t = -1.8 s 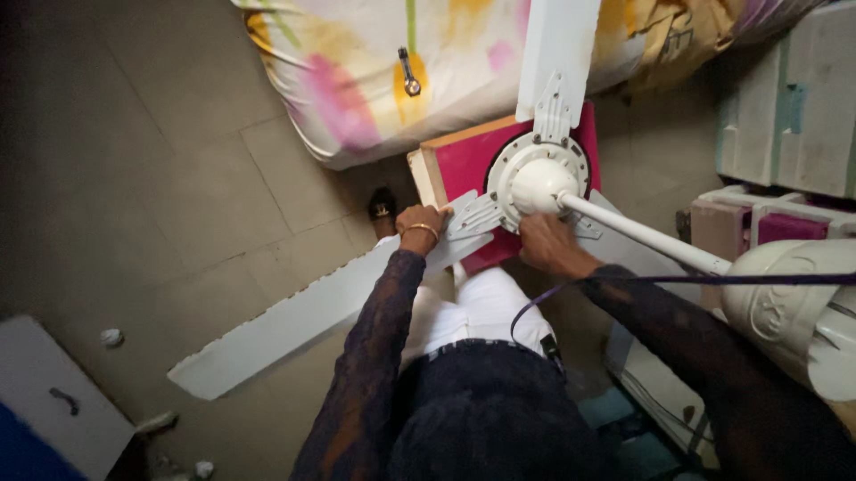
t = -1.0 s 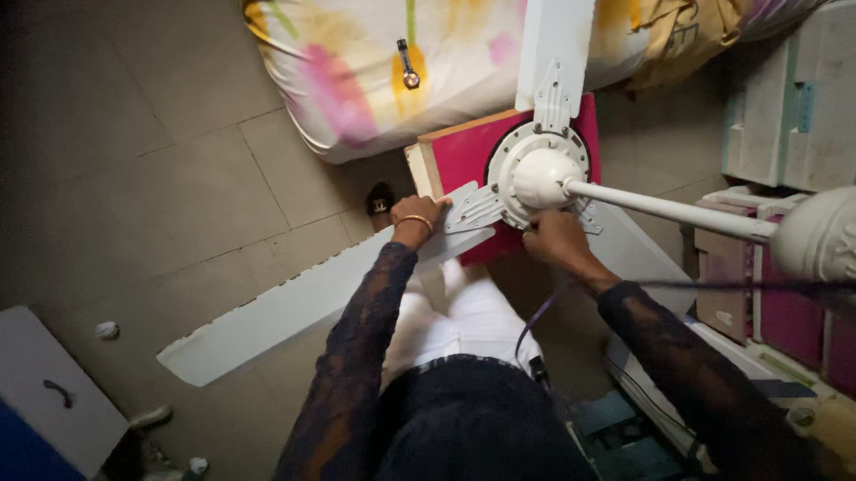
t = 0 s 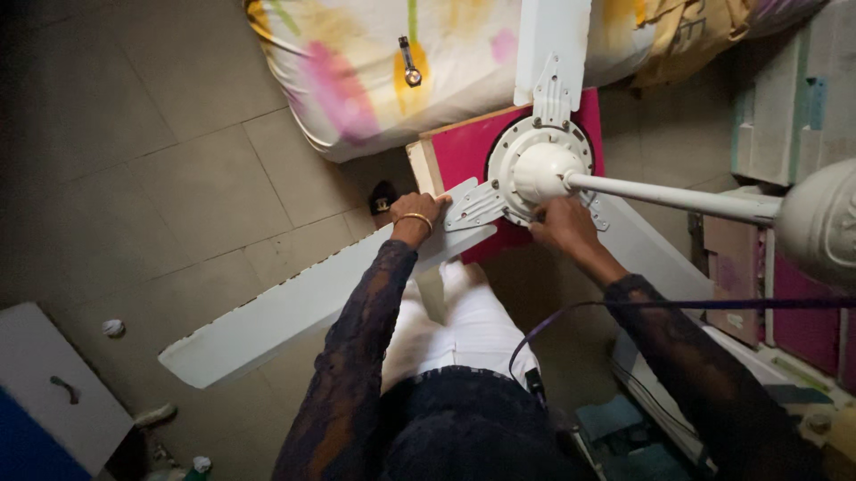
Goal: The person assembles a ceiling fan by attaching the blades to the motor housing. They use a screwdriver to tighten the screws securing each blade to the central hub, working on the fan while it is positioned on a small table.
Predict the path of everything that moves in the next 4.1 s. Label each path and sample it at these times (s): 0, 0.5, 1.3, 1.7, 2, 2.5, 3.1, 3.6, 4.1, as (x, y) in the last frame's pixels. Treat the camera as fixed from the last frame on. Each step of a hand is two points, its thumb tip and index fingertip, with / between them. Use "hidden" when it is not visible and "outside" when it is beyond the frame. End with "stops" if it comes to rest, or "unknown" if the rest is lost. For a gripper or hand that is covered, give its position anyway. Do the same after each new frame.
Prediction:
white ceiling fan: (540, 171) (542, 167) (541, 165) (542, 169) (546, 167) (549, 166) (547, 159) (555, 159) (560, 155)
black-handled screwdriver: (538, 214) (510, 188) (493, 203) (517, 197) (523, 199) (525, 198) (519, 194) (529, 190) (529, 186)
left hand: (450, 197)/(427, 212) (450, 198)/(426, 214) (447, 199)/(421, 217) (446, 206)/(425, 221) (447, 208)/(425, 218) (436, 269)/(440, 273) (434, 257)/(433, 251) (460, 239)/(444, 250) (451, 223)/(433, 223)
right hand: (532, 228)/(533, 217) (500, 206)/(514, 200) (512, 221)/(508, 207) (507, 215)/(514, 210) (512, 220)/(517, 206) (513, 217)/(518, 206) (512, 213)/(516, 205) (518, 210)/(521, 202) (516, 204)/(520, 197)

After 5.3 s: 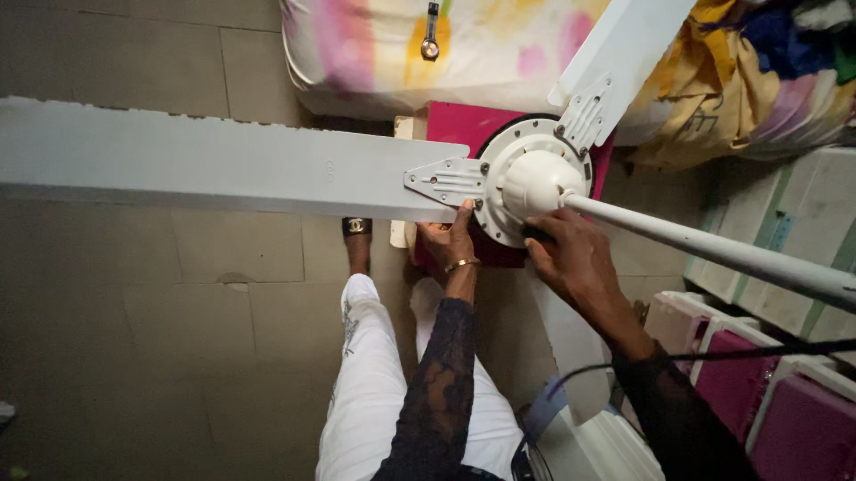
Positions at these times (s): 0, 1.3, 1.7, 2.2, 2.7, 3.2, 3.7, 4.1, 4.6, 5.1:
white ceiling fan: (538, 184) (537, 175) (540, 177) (534, 174) (538, 173) (536, 177) (532, 171) (539, 175) (538, 167) (533, 164)
black-handled screwdriver: (527, 228) (502, 214) (501, 218) (485, 219) (500, 210) (479, 213) (500, 204) (495, 210) (480, 205) (493, 203)
right hand: (531, 244)/(530, 219) (513, 228)/(522, 230) (520, 238)/(519, 227) (500, 256)/(500, 246) (508, 221)/(524, 226) (478, 235)/(475, 212) (508, 220)/(519, 220) (507, 226)/(515, 221) (488, 243)/(497, 241) (478, 202)/(490, 189)

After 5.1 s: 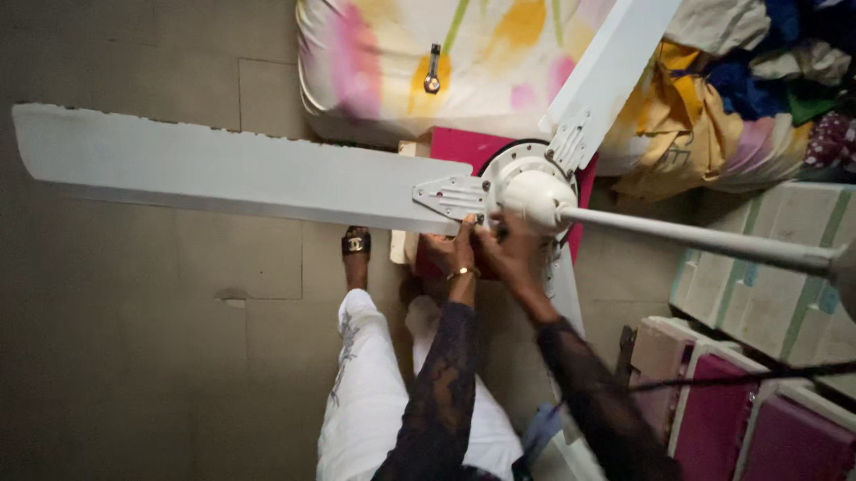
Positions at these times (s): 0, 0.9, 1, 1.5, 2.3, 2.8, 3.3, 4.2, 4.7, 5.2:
black-handled screwdriver: (498, 228) (475, 193) (475, 194) (456, 212) (452, 217) (528, 224) (532, 217) (522, 213) (511, 215) (506, 217)
left hand: (472, 215)/(441, 217) (429, 216)/(418, 214) (417, 213)/(407, 208) (420, 212)/(406, 208) (418, 212)/(405, 207) (424, 207)/(411, 208) (424, 205)/(409, 207) (426, 209)/(412, 212) (423, 221)/(407, 221) (424, 222)/(408, 223)
right hand: (484, 227)/(495, 216) (489, 219)/(489, 214) (490, 223)/(491, 217) (486, 220)/(487, 219) (480, 221)/(483, 221) (532, 254)/(532, 220) (537, 226)/(535, 210) (529, 217)/(529, 222) (519, 228)/(524, 233) (527, 237)/(520, 225)

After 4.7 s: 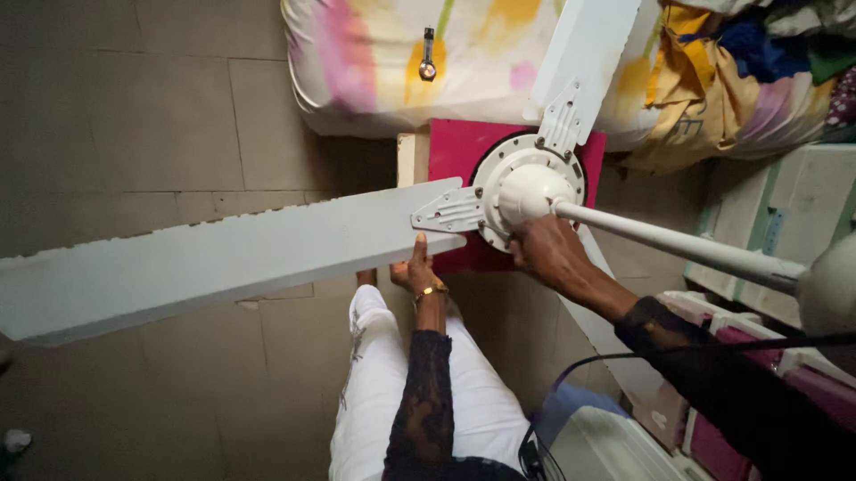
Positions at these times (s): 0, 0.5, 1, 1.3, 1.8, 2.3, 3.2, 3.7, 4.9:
white ceiling fan: (531, 191) (531, 194) (530, 196) (532, 199) (531, 197) (523, 196) (528, 198) (527, 204) (517, 204)
right hand: (519, 248)/(524, 252) (527, 257)/(519, 245) (504, 246)/(523, 249) (513, 250)/(521, 259) (510, 254)/(511, 240) (504, 251)/(506, 243) (512, 249)/(510, 243) (510, 258)/(511, 250) (514, 259)/(511, 256)

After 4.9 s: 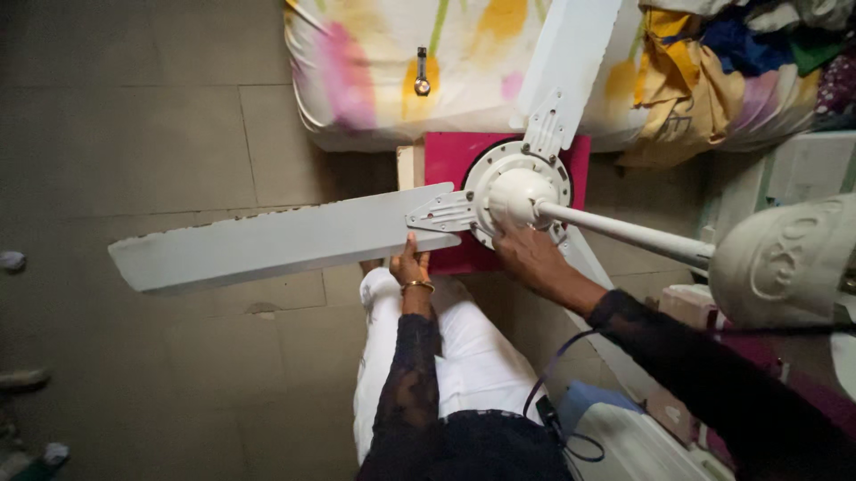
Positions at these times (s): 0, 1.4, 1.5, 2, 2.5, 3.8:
white ceiling fan: (518, 195) (534, 188) (536, 199) (530, 206) (526, 207) (523, 209)
black-handled screwdriver: (496, 235) (581, 209) (579, 219) (573, 220) (492, 234) (496, 229)
left hand: (413, 234)/(409, 237) (380, 228)/(360, 236) (379, 240)/(360, 247) (377, 241)/(360, 245) (381, 241)/(363, 247) (378, 247)/(363, 253)
right hand: (511, 247)/(509, 245) (560, 196)/(562, 193) (562, 208)/(560, 205) (556, 214)/(565, 206) (486, 247)/(492, 244) (487, 251)/(487, 247)

